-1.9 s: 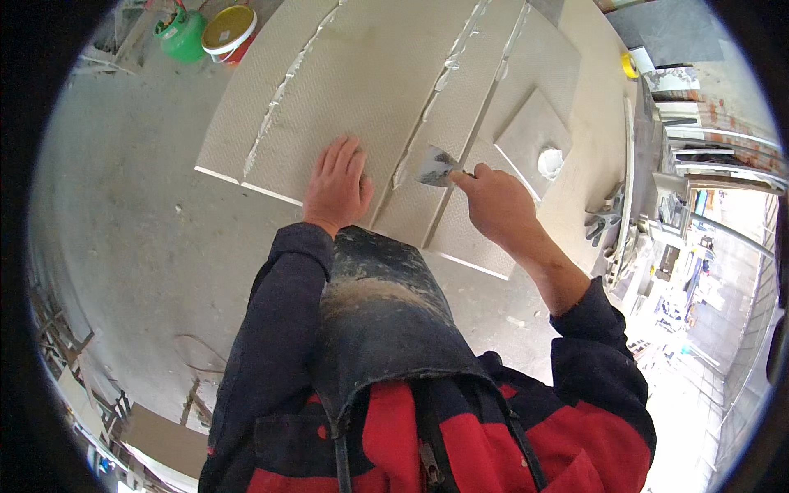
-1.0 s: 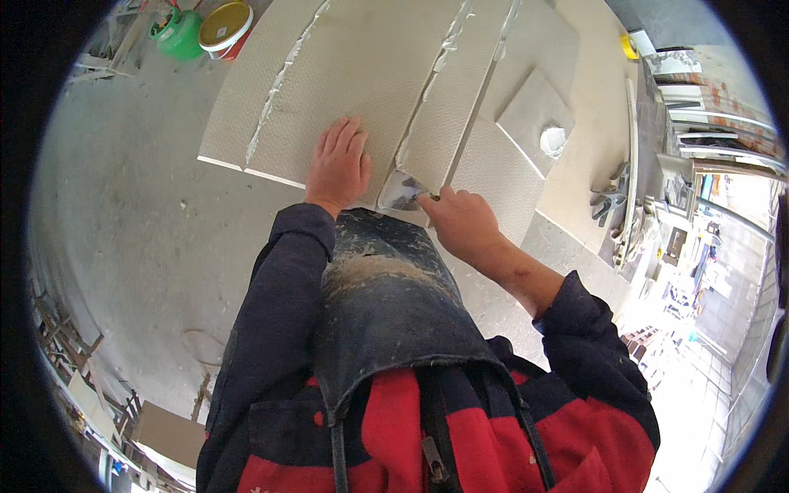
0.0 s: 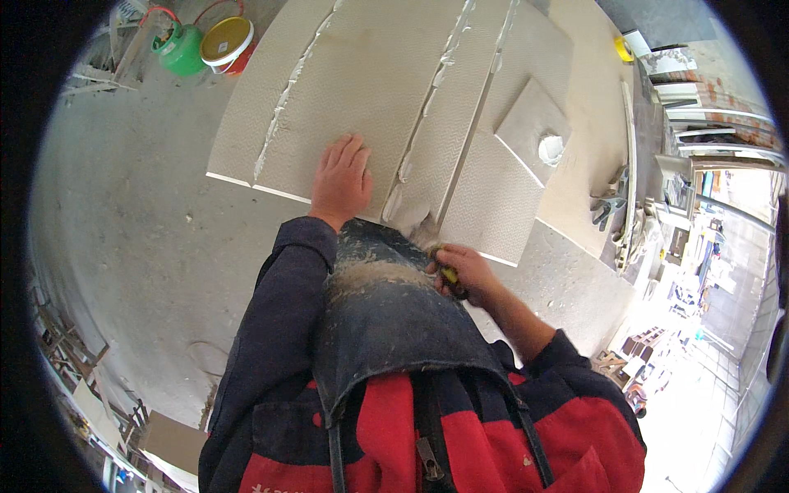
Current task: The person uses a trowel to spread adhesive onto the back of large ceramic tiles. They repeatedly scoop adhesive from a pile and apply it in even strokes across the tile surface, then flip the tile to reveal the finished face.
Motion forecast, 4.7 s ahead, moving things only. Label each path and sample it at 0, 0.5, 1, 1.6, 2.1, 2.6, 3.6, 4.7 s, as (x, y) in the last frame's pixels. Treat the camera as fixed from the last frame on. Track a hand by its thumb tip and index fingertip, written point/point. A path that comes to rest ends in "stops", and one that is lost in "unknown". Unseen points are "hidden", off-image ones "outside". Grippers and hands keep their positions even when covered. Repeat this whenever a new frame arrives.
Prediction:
putty knife with black and yellow handle: (434, 249) (457, 86) (438, 101) outside (408, 50) (414, 60) outside outside
left hand: (363, 171)/(365, 149) (359, 172)/(362, 150) (358, 180)/(358, 158) (350, 192)/(351, 170) (358, 187)/(359, 162) (254, 139)/(247, 111) (244, 139)/(236, 122) (243, 146)/(237, 124)
right hand: (439, 253)/(429, 253) (462, 83)/(453, 89) (439, 103)/(434, 106) outside (417, 51)/(407, 55) (409, 73)/(412, 61) outside outside

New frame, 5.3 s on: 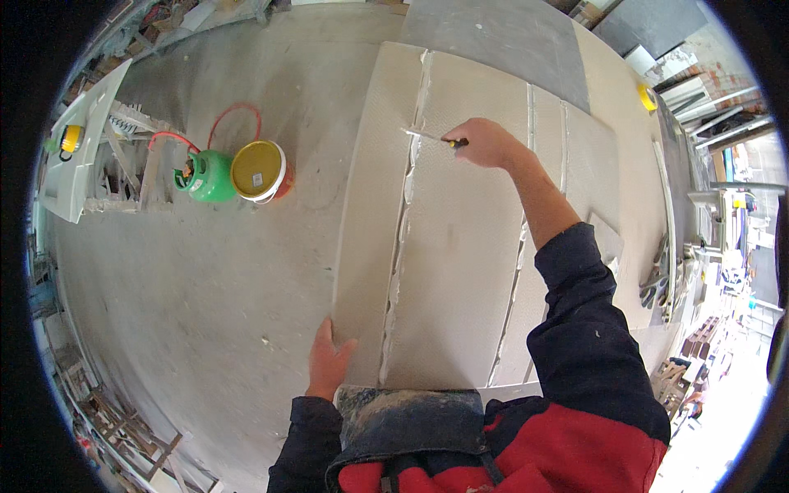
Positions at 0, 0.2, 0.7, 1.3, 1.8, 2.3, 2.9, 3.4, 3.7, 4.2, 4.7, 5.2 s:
putty knife with black and yellow handle: (440, 139) (435, 176) (421, 294) (404, 381) (413, 375) (405, 384) (407, 370) (441, 285) (437, 207) (431, 231) (431, 259) (439, 368)
left hand: (352, 342)/(330, 316) (347, 356)/(321, 328) (283, 399)/(261, 379) (279, 400)/(259, 379) (277, 393)/(259, 374) (280, 397)/(262, 379) (285, 402)/(269, 388) (307, 404)/(291, 391) (302, 417)/(287, 411) (320, 415)/(305, 407) (312, 410)/(298, 403) (307, 401)/(292, 393)
right hand: (460, 155)/(450, 144) (456, 191)/(444, 179) (439, 314)/(429, 297) (420, 398)/(411, 381) (426, 392)/(419, 376) (422, 399)/(416, 390) (421, 381)/(423, 376) (468, 302)/(450, 287) (464, 216)/(441, 210) (455, 234)/(440, 229) (455, 267)/(446, 261) (438, 374)/(433, 366)

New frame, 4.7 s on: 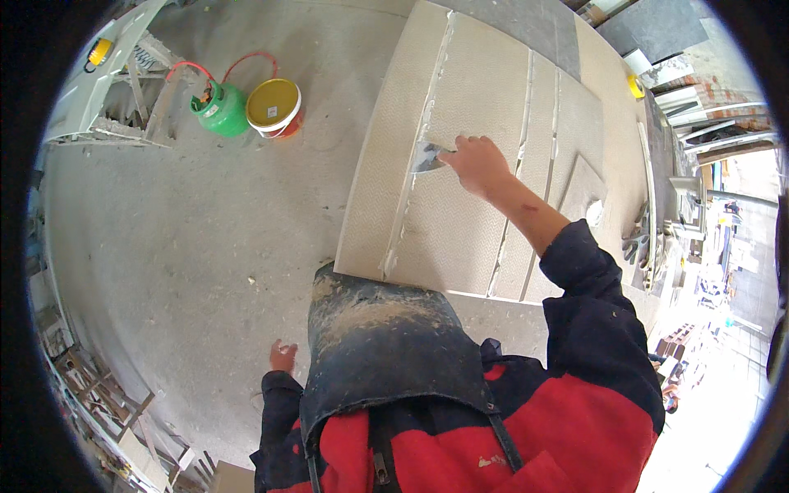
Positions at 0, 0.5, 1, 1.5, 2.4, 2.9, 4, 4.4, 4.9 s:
putty knife with black and yellow handle: (441, 158) (442, 265) (410, 205) (432, 57) (524, 112) (484, 51) (512, 124) (544, 219) (552, 297)
long narrow beige tile strip: (393, 127) (393, 127) (393, 127) (393, 127) (393, 127) (393, 127) (393, 127) (393, 127) (406, 112)
left hand: (295, 345)/(280, 339) (291, 333)/(275, 327) (251, 328)/(240, 320) (291, 375)/(280, 368) (287, 336)/(271, 327) (303, 376)/(294, 364) (309, 303)/(299, 296) (341, 227)/(330, 221) (372, 216)/(360, 214)
right hand: (461, 165)/(454, 162) (441, 269)/(435, 265) (412, 206)/(406, 208) (435, 53)/(433, 55) (528, 123)/(522, 107) (501, 60)/(482, 51) (518, 139)/(511, 126) (544, 234)/(542, 217) (550, 310)/(552, 292)

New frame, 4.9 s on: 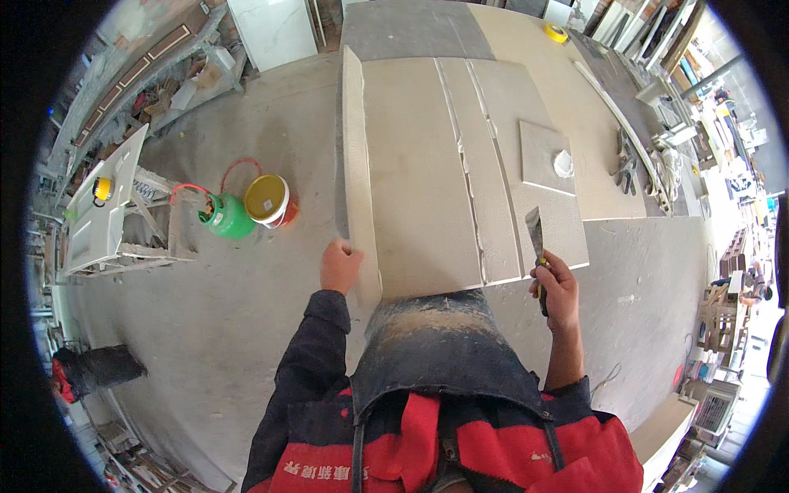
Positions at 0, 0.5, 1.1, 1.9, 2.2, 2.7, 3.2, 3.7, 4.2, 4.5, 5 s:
putty knife with black and yellow handle: (540, 255) (565, 249) (539, 241) (414, 315) (431, 292) (473, 267) (431, 302) (395, 299) (372, 165) (362, 110) (416, 75)
long narrow beige tile strip: (355, 160) (345, 162) (349, 163) (360, 185) (361, 168) (360, 151) (347, 179) stops
left hand: (356, 252)/(347, 254) (344, 255)/(338, 256) (351, 252)/(344, 254) (366, 247)/(357, 251) (367, 248)/(358, 252) (364, 247)/(357, 253) (332, 264)/(333, 264) (328, 281)/(328, 277) (315, 323)/(312, 320) (320, 374)/(317, 372) (324, 376)/(319, 374)
right hand: (541, 269)/(540, 252) (565, 261)/(564, 245) (542, 250)/(535, 235) (418, 317)/(411, 317) (433, 298)/(431, 292) (474, 273)/(469, 268) (433, 304)/(429, 304) (396, 303)/(395, 302) (370, 165)/(368, 169) (363, 108)/(361, 109) (421, 73)/(414, 77)

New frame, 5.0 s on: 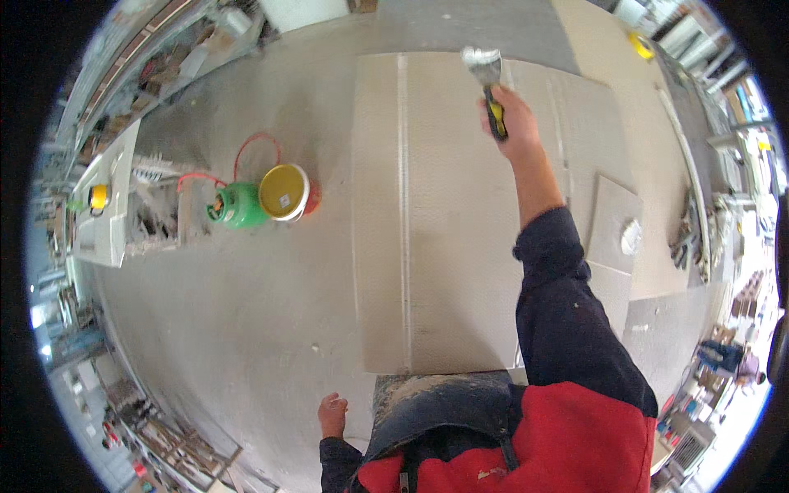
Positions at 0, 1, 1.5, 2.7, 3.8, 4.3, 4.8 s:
putty knife with black and yellow handle: (489, 89) (633, 279) (627, 250) (579, 218) (583, 273) (579, 291) (663, 235)
left hand: (344, 402)/(338, 395) (467, 340)/(461, 318) (474, 342)/(452, 322) (594, 318)/(582, 308) (594, 313)/(581, 303) (597, 324)/(584, 311) (592, 320)/(581, 306)
right hand: (498, 89)/(486, 90) (630, 299)/(635, 281) (634, 263)/(630, 260) (598, 214)/(582, 213) (602, 271)/(586, 268) (598, 292)/(582, 287) (672, 247)/(664, 234)

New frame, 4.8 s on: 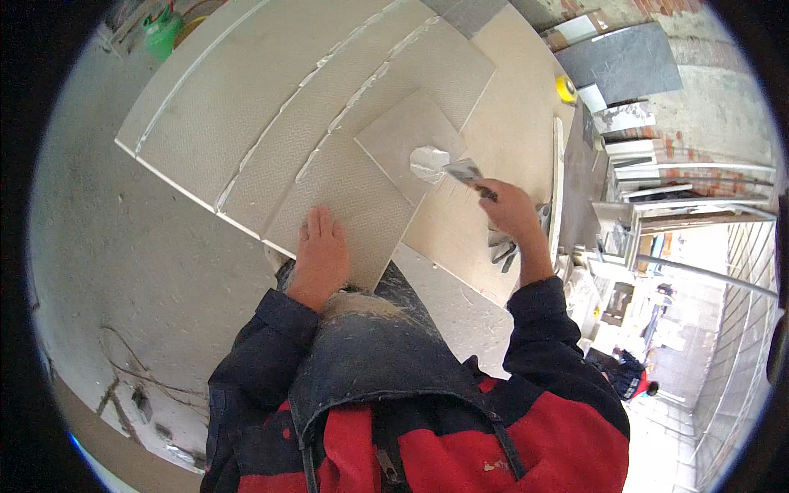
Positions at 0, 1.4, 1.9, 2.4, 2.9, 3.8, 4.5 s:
putty knife with black and yellow handle: (475, 181) (300, 225) (316, 197) (336, 170) (348, 138) (363, 158) (443, 168)
left hand: (341, 245)/(334, 220) (357, 265)/(351, 237) (356, 265)/(348, 248) (355, 266)/(350, 246) (356, 267)/(350, 246) (346, 265)/(343, 249) (344, 262)/(335, 243)
right hand: (483, 201)/(477, 184) (315, 232)/(303, 221) (331, 205)/(317, 194) (351, 179)/(339, 167) (366, 151)/(351, 138) (382, 175)/(373, 151) (457, 183)/(450, 172)

